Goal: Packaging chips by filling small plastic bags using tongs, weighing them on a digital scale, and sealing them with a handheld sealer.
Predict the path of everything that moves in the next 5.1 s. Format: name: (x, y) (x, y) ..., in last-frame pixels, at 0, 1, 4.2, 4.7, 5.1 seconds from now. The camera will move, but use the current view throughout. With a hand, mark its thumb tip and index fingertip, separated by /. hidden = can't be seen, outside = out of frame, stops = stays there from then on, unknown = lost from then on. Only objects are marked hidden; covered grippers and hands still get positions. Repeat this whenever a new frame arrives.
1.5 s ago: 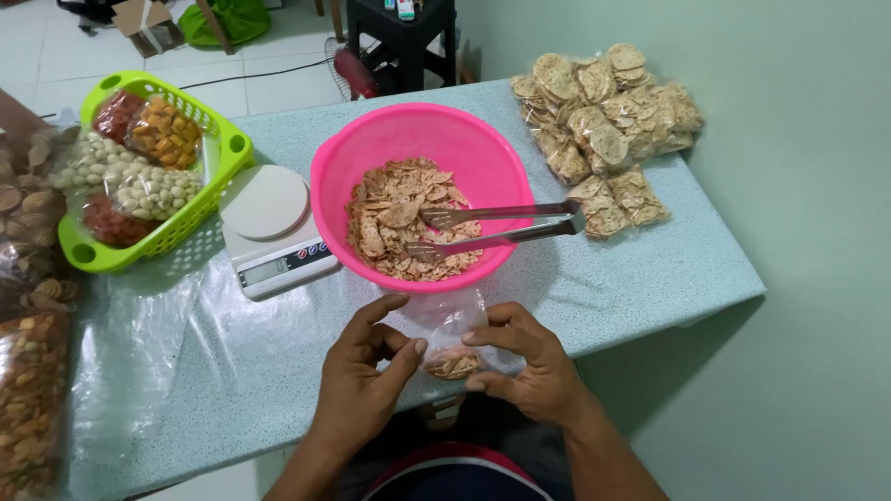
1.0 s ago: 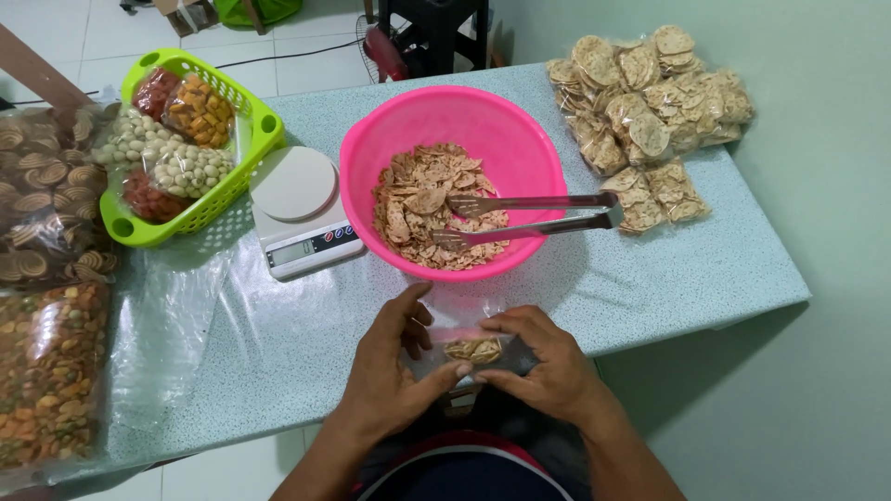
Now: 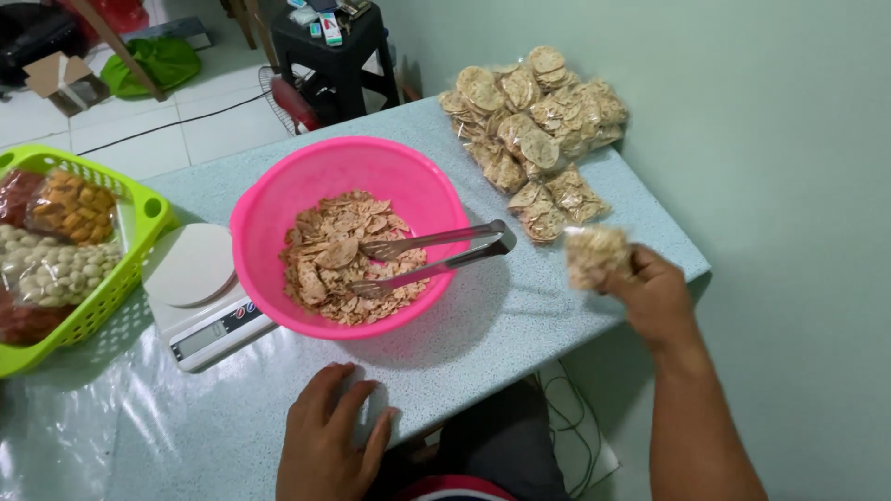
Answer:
small clear bag of chips: (597, 257) (646, 145) hidden hidden hidden
left hand: (392, 414)/(372, 386) (393, 388)/(368, 361) outside outside outside
right hand: (597, 277)/(599, 260) (627, 171)/(628, 163) unknown

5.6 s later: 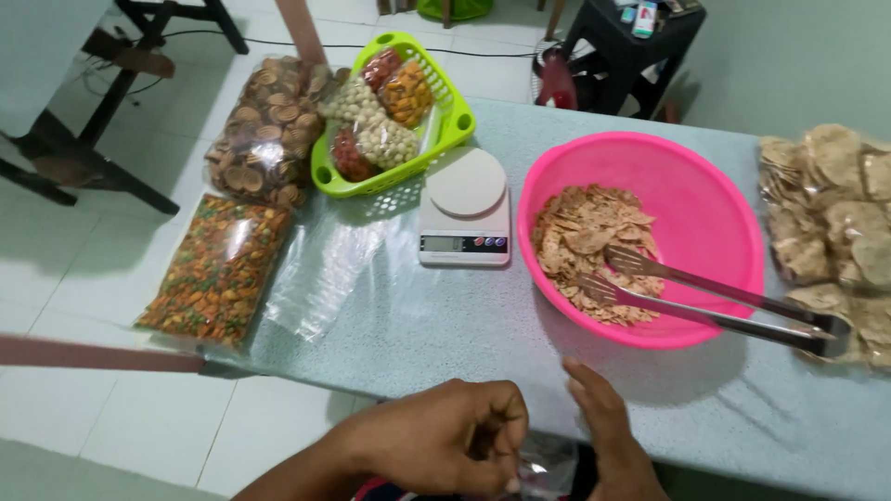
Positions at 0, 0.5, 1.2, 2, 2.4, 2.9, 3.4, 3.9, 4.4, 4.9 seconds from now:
small clear plastic bag: (543, 466) (569, 465) (578, 407) (578, 403) (579, 402) (574, 411) (578, 417) (566, 407) (522, 372) (516, 318)
metal tongs: (717, 302) (717, 302) (717, 302) (717, 302) (717, 302) (717, 302) (717, 302) (717, 302) (717, 302) (683, 213)
left hand: (505, 478)/(509, 450) (583, 424)/(594, 401) (581, 408)/(585, 364) (566, 394)/(577, 369) (568, 402)/(580, 347) (560, 381)/(574, 381) (558, 411)/(569, 408) (550, 397)/(557, 392) (504, 354)/(512, 351) (493, 318)/(498, 320)
right hand: outside/(574, 397) (593, 432)/(585, 441) (598, 393)/(596, 403) (600, 409)/(610, 385) (607, 400)/(607, 388) (600, 406)/(595, 390) (581, 409)/(582, 388) (633, 425)/(657, 411) (794, 281)/(848, 273) (724, 180)/(738, 174)

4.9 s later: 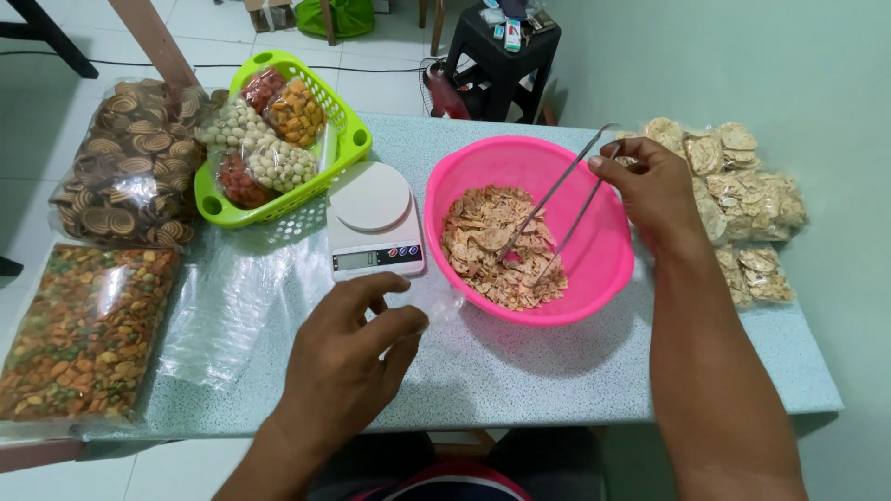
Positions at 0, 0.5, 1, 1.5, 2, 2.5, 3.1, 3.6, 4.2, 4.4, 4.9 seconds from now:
small clear plastic bag: (434, 315) (444, 334) (445, 338) (447, 338) (451, 340) (454, 350) (472, 335) (474, 339) (473, 341) (478, 347) (474, 348)
metal tongs: (568, 198) (574, 241) (579, 262) (583, 182) (595, 190) (534, 179) (682, 266) (672, 346) (671, 306) (637, 272) (668, 280)
left hand: (413, 318)/(417, 320) (422, 340)/(424, 331) (421, 344)/(427, 337) (426, 345)/(429, 341) (430, 346)/(433, 344) (435, 351)/(439, 352) (456, 344)/(458, 344) (462, 337)/(464, 332) (461, 338)/(464, 337) (465, 341)/(468, 341) (460, 335)/(464, 332)
right hand: (592, 165)/(602, 159) (568, 248)/(605, 215) (559, 297)/(541, 255) (549, 199)/(559, 195) (562, 208)/(569, 195) (516, 212)/(517, 189) (663, 269)/(685, 235) (623, 355)/(671, 315) (619, 319)/(650, 272) (600, 291)/(617, 237) (633, 285)/(653, 246)

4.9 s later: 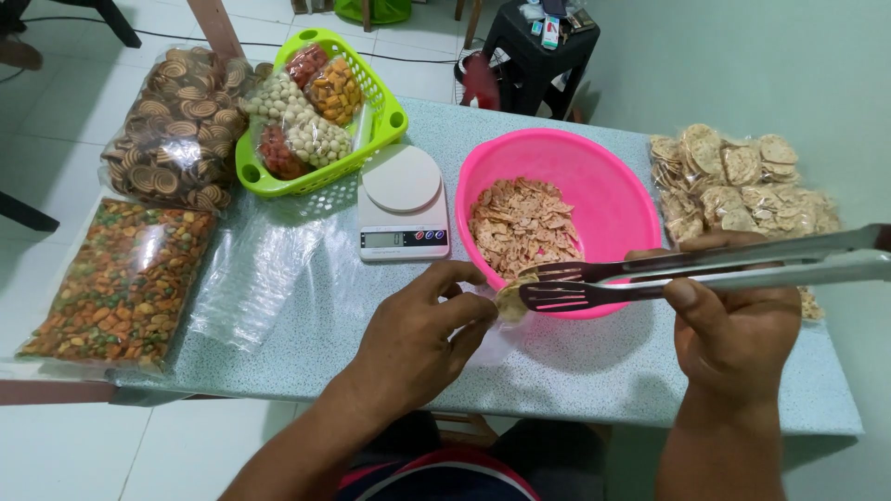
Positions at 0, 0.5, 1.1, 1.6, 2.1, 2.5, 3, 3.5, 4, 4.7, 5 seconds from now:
small clear plastic bag: (501, 331) (539, 322) (533, 336) (524, 349) (520, 362) (520, 336) (519, 341) (515, 337) (502, 345) (510, 348) (523, 351)
metal tongs: (710, 274) (744, 321) (734, 359) (715, 357) (713, 377) (709, 373) (729, 395) (612, 376) (536, 327) (593, 338) (620, 336)
left hand: (488, 317)/(493, 314) (516, 325)/(522, 313) (511, 336)/(517, 323) (508, 335)/(512, 324) (511, 320)/(518, 322) (492, 318)/(512, 304) (497, 319)/(515, 305) (495, 320)/(514, 305) (477, 313)/(486, 293) (503, 401)/(514, 340) (525, 395)/(537, 372)
right hand: (668, 282)/(690, 245) (700, 323)/(761, 293) (650, 357)/(707, 326) (633, 359)/(681, 322) (620, 383)/(669, 345) (604, 362)/(662, 325) (642, 388)/(713, 420) (595, 395)/(591, 377) (528, 348)/(531, 329) (552, 348)/(552, 338) (568, 354)/(585, 364)

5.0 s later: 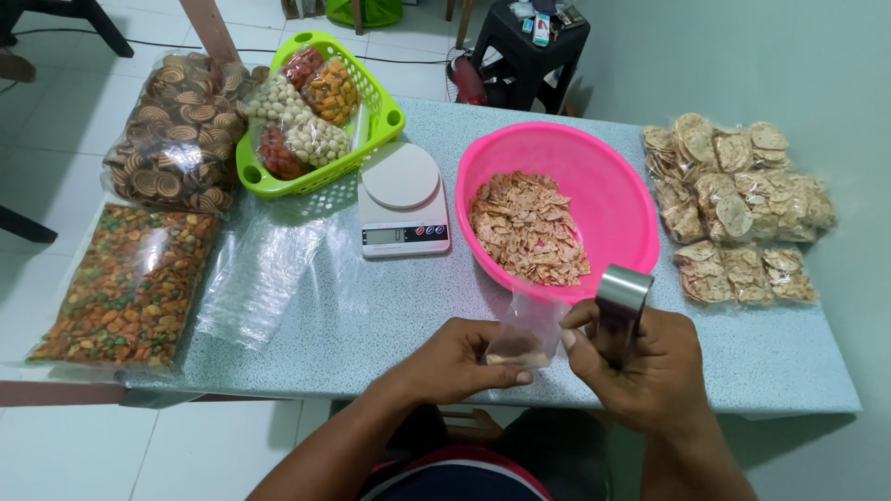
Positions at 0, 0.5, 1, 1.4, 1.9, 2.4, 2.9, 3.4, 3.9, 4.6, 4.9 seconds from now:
small clear plastic bag: (526, 337) (546, 338) (535, 339) (530, 321) (521, 316) (519, 312) (495, 293) (494, 297) (496, 293) stops
metal tongs: (620, 317) (661, 326) (590, 297) (659, 301) (643, 306) (694, 253) (618, 225) (643, 205) (581, 197) (568, 188) (538, 188)
left hand: (529, 380)/(540, 358) (526, 365)/(524, 365) (503, 357)/(495, 354) (494, 332)/(489, 331) (487, 325)/(488, 328) (489, 329)/(493, 329) (488, 315)/(495, 311) (483, 322)/(497, 305) (483, 310)/(495, 300) (478, 305)/(481, 300) (478, 303)/(485, 295)
right hand: (570, 336)/(586, 345) (611, 346)/(645, 383) (579, 329)/(577, 296) (602, 321)/(601, 288) (583, 315)/(590, 294) (595, 275)/(607, 239) (574, 236)/(587, 221) (587, 230)/(602, 192) (540, 216)/(552, 185) (519, 210)/(536, 183) (499, 211)/(520, 181)

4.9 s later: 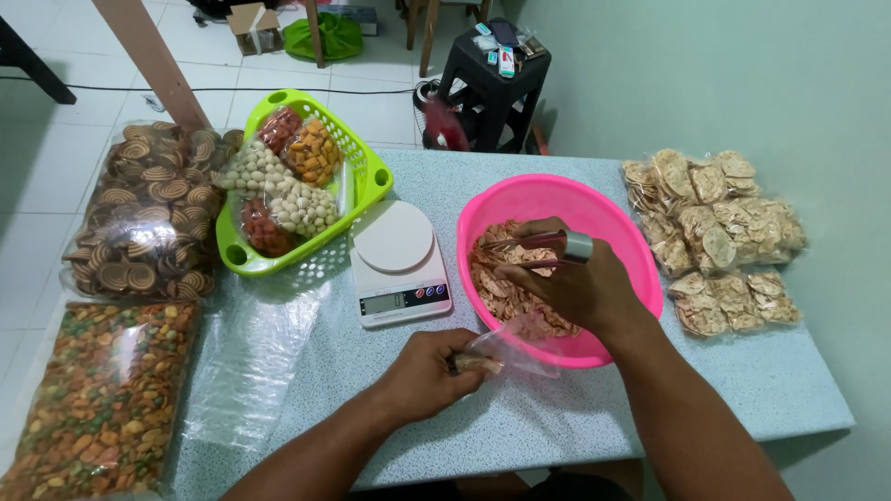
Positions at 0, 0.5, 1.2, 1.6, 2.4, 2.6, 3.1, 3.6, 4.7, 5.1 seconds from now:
metal tongs: (540, 250) (712, 265) (717, 361) (658, 280) (581, 266) (568, 258) (594, 249) (757, 250) (654, 232) (609, 224)
left hand: (489, 373)/(495, 362) (488, 373)/(492, 361) (491, 374)/(489, 364) (485, 387)/(494, 371) (490, 397)/(501, 378) (488, 399)/(501, 378) (487, 391)/(496, 374) (484, 384)/(493, 367) (487, 394)/(493, 371) (487, 394)/(493, 374)
right hand: (503, 277)/(520, 243) (681, 250)/(696, 244) (662, 354)/(707, 327) (608, 285)/(636, 261) (532, 282)/(546, 262) (523, 277)/(542, 248) (552, 260)/(564, 245) (730, 234)/(748, 218) (609, 250)/(624, 230) (569, 230)/(583, 222)

